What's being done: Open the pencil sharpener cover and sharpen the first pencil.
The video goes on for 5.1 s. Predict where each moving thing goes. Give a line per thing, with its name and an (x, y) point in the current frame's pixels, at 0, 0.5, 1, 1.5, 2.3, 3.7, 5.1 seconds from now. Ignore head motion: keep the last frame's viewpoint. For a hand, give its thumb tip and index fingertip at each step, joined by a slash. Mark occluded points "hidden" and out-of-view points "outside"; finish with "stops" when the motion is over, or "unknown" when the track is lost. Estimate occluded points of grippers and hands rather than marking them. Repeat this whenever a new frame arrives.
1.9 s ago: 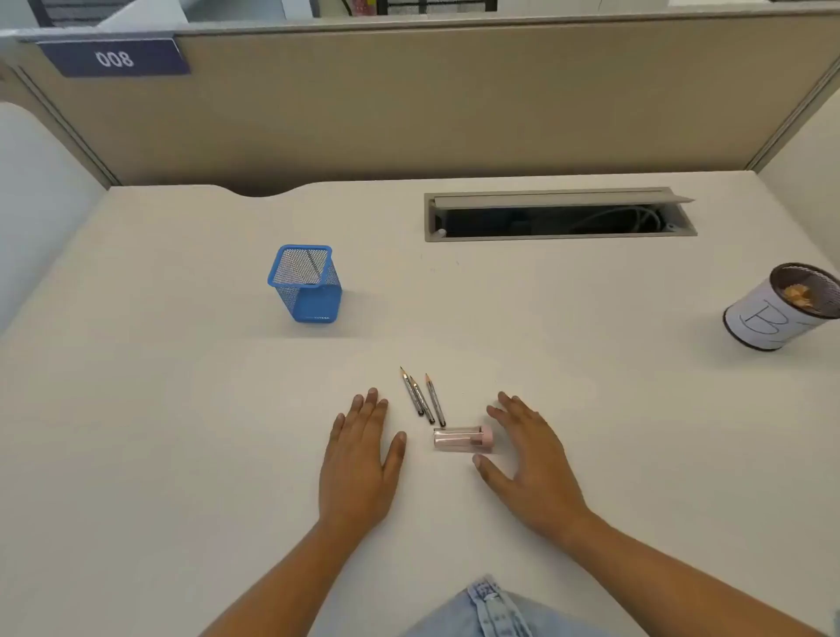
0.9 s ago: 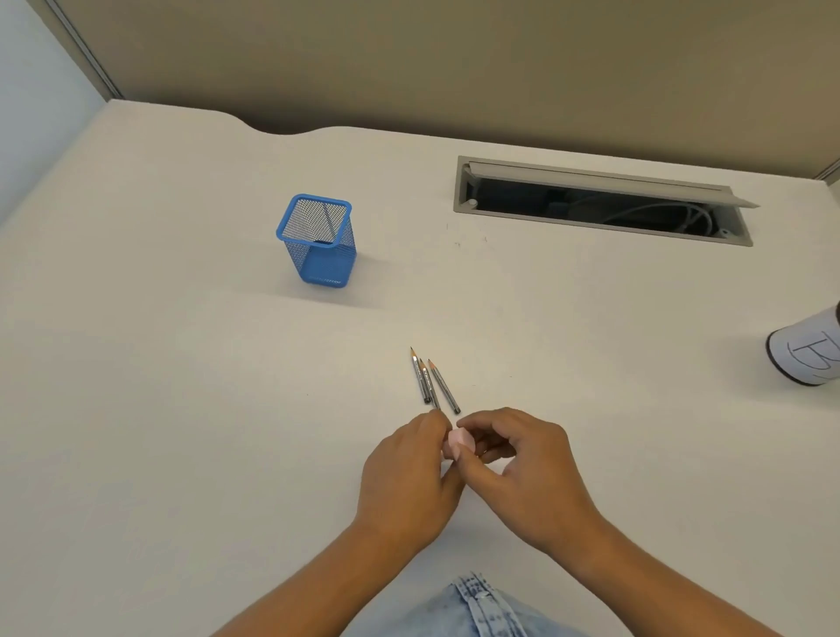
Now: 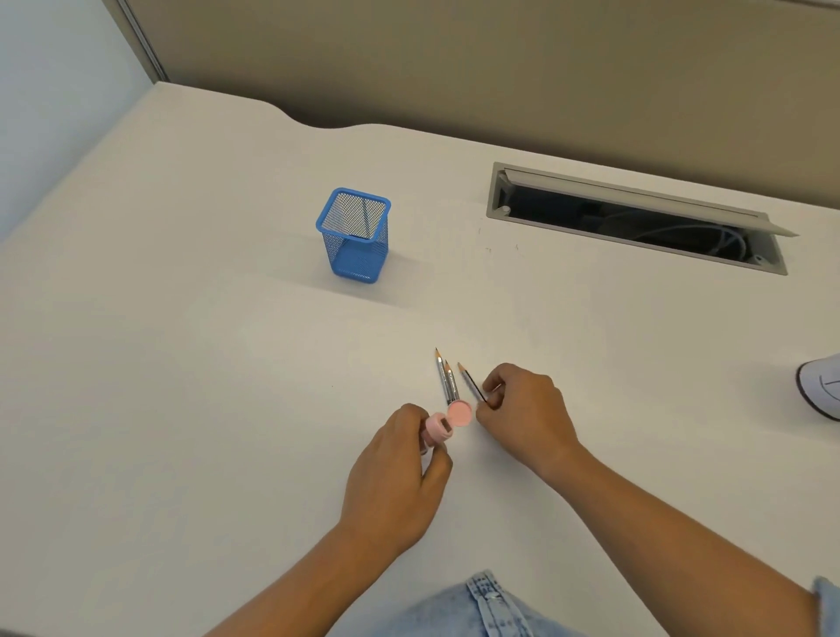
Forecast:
pink and clear pencil sharpener: (437, 429) (469, 459) (502, 491) (527, 535) (548, 519) (545, 518) (570, 508)
short black and silver pencil: (474, 385) (569, 456) (638, 540) (616, 541) hidden hidden hidden
left hand: (442, 443)/(433, 445) (479, 487)/(485, 465) (518, 513)/(514, 476) (556, 592)/(554, 538) (572, 566)/(583, 506) (563, 548)/(569, 491) (573, 528)/(583, 465)
right hand: (487, 405)/(484, 393) (598, 494)/(581, 465) (648, 556)/(633, 547) (668, 547)/(642, 516) (652, 566)/(604, 570) (592, 518)/(611, 583) (614, 517)/(635, 568)

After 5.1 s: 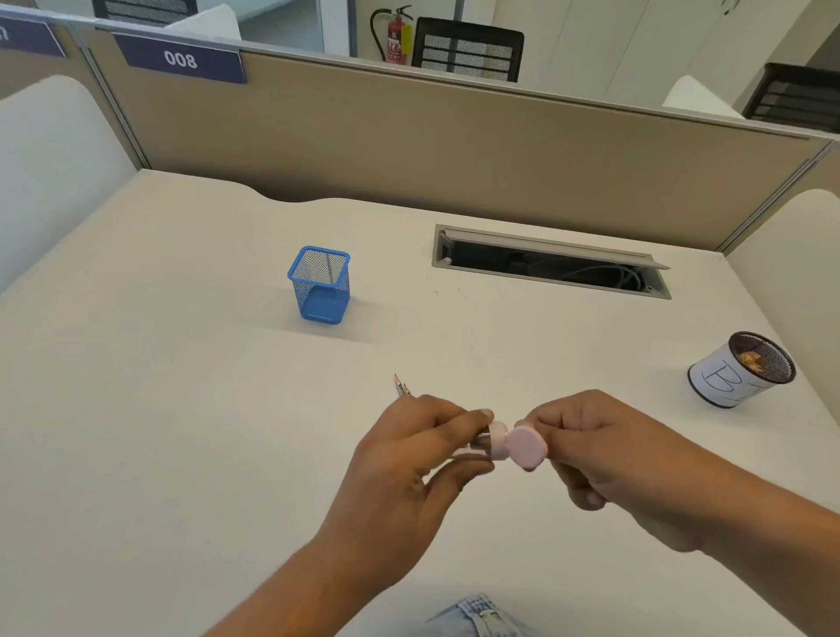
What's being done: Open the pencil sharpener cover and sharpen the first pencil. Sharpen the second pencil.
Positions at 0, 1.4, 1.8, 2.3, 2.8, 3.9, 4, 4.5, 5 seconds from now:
pink and clear pencil sharpener: (486, 443) (486, 450) (462, 441) (471, 446) (468, 451) (413, 433) (415, 438) (416, 444) (403, 478)
short black and silver pencil: hidden hidden (521, 419) (498, 425) (481, 430) (462, 378) (463, 377) (463, 376) (467, 400)
left hand: (485, 449)/(487, 404) (479, 458)/(478, 425) (477, 459)/(473, 421) (468, 460)/(469, 429) (451, 447)/(454, 436) (424, 442)/(427, 424) (426, 445)/(427, 427) (427, 451)/(427, 433) (415, 482)/(414, 461)
right hand: (507, 432)/(530, 474) (500, 435)/(530, 482) (500, 433)/(503, 441) (495, 429)/(524, 473) (479, 437)/(519, 467) (468, 399)/(469, 402) (467, 397)/(468, 400) (475, 395)/(475, 395) (436, 422)/(434, 410)

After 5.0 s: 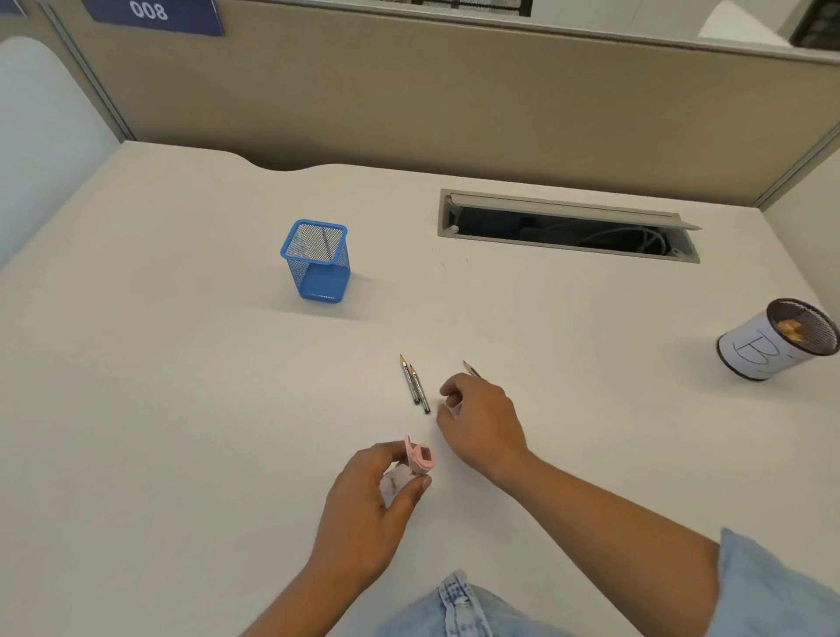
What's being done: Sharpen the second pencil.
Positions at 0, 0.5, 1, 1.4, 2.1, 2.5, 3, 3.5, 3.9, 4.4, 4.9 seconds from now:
pink and clear pencil sharpener: (409, 469) (381, 502) (385, 487) (400, 471) (424, 470) (434, 474) (434, 487) (455, 497) (439, 473) (429, 466) (455, 486)
short black and silver pencil: (420, 389) (425, 386) (465, 422) (473, 473) (486, 458) hidden hidden hidden hidden (496, 464) (471, 490)
left hand: (423, 473)/(420, 452) (397, 505)/(397, 480) (403, 497)/(405, 470) (416, 482)/(421, 459) (442, 481)/(438, 447) (448, 486)/(438, 465) (455, 508)/(442, 478) (467, 502)/(459, 489) (457, 490)/(445, 468) (449, 480)/(431, 462) (451, 486)/(447, 477)
right hand: (445, 405)/(442, 393) (439, 400)/(442, 381) (482, 435)/(480, 431) (498, 475)/(491, 470) (490, 456)/(473, 448) (477, 450)/(503, 501) (492, 481)/(491, 477) (469, 484)/(519, 527) (484, 465)/(494, 496) (472, 470)/(480, 468) (474, 460)/(502, 520)

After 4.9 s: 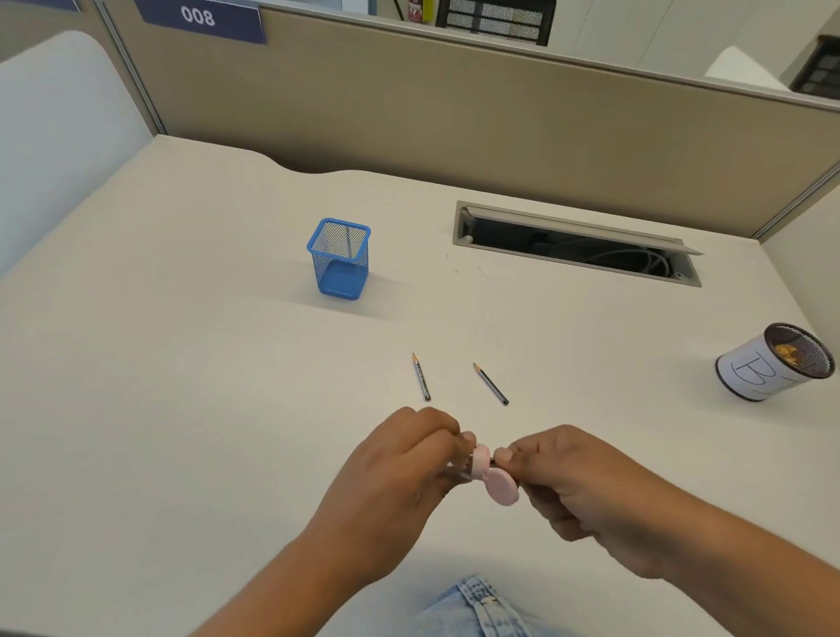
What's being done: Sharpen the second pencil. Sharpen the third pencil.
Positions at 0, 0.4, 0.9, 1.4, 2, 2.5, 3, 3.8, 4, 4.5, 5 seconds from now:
pink and clear pencil sharpener: (475, 465) (446, 449) (451, 450) (471, 452) (427, 425) (438, 428) (439, 438) (425, 424) (418, 421) (425, 405) (459, 424)
short black and silver pencil: (495, 462) (497, 456) (499, 448) (500, 438) (501, 429) (479, 393) (476, 382) hidden hidden hidden (486, 390)
short black and silver pencil: (421, 377) (421, 377) (421, 377) (421, 377) (421, 377) (421, 377) (421, 377) (421, 377) (420, 368) (477, 378) (549, 413)
left hand: (471, 465)/(468, 456) (469, 464)/(457, 440) (466, 464)/(454, 446) (456, 438)/(455, 441) (437, 437)/(438, 409) (447, 440)/(448, 413) (451, 453)/(447, 427) (440, 430)/(437, 408) (432, 428)/(432, 403) (444, 417)/(431, 386) (481, 437)/(473, 407)
right hand: (492, 445)/(518, 498) (493, 448)/(496, 454) (486, 460)/(491, 468) (491, 437)/(505, 482) (497, 419)/(483, 446) (484, 400)/(479, 393) (479, 384)/(482, 389) (436, 372)/(437, 370) (429, 378)/(432, 367) (488, 392)/(481, 386) (546, 420)/(536, 408)

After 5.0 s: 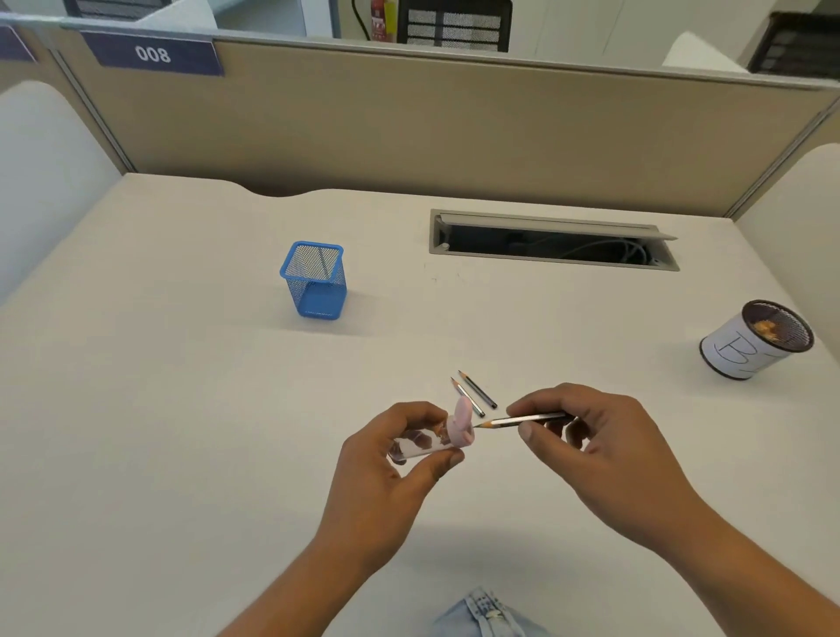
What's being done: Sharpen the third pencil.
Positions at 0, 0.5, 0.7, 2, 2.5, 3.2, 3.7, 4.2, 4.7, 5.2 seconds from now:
pink and clear pencil sharpener: (436, 440) (441, 457) (447, 458) (474, 466) (482, 459) (479, 450) (457, 438) (480, 459) (418, 418) (424, 445)
short black and silver pencil: (522, 420) (515, 449) (498, 459) hidden (506, 457) (520, 442) (530, 431) (506, 461) (500, 409) (488, 385)
left hand: (459, 451)/(449, 421) (464, 474)/(457, 444) (463, 474)/(459, 448) (476, 471)/(462, 463) (467, 452)/(471, 454) (464, 445)/(466, 446) (469, 449)/(448, 434) (461, 450)/(460, 455) (435, 428)/(427, 405) (430, 454)/(426, 433)
right hand: (522, 427)/(509, 417) (502, 456)/(490, 438) (508, 459)/(502, 459) (498, 461)/(508, 482) (509, 440)/(533, 494) (500, 428)/(532, 482) (511, 430)/(506, 439) (504, 439)/(545, 488) (509, 398)/(508, 443) (497, 388)/(493, 401)

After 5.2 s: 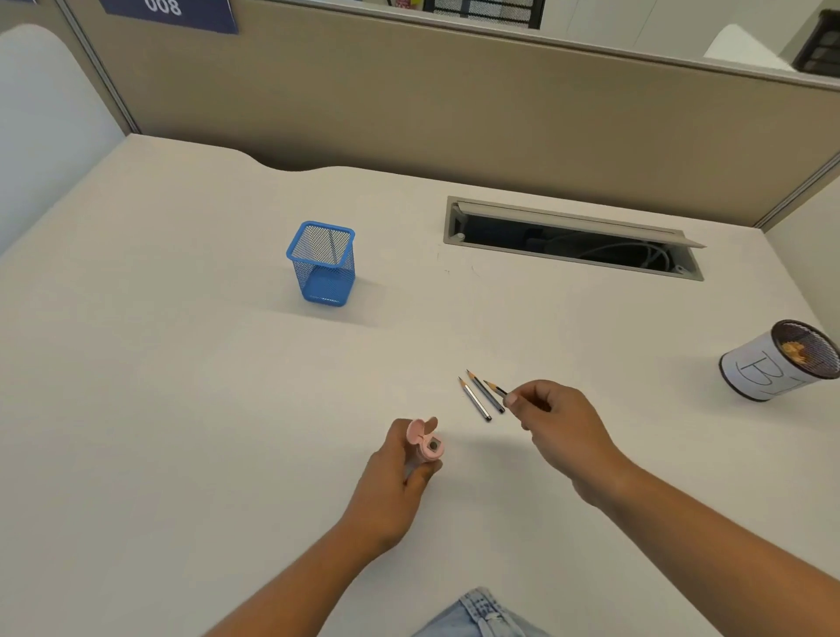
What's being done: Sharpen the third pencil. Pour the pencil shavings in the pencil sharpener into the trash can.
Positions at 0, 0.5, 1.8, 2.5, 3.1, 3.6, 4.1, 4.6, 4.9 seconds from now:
pink and clear pencil sharpener: (428, 448) (421, 441) (467, 465) (472, 458) (553, 448) (581, 456) (610, 465) hidden hidden
left hand: (434, 458)/(431, 436) (426, 456)/(427, 431) (473, 478)/(481, 450) (408, 402)/(490, 412) (586, 447)/(585, 439) (588, 468)/(600, 491) (594, 481)/(603, 507) (578, 471)/(589, 490) (592, 488)/(637, 517)
right hand: (509, 394)/(505, 408) (501, 389)/(498, 386) (470, 444)/(467, 436) (472, 464)/(477, 445) (585, 414)/(594, 454) (603, 419)/(630, 460) (590, 442)/(633, 461) (589, 435)/(612, 475) (597, 441)/(621, 478)

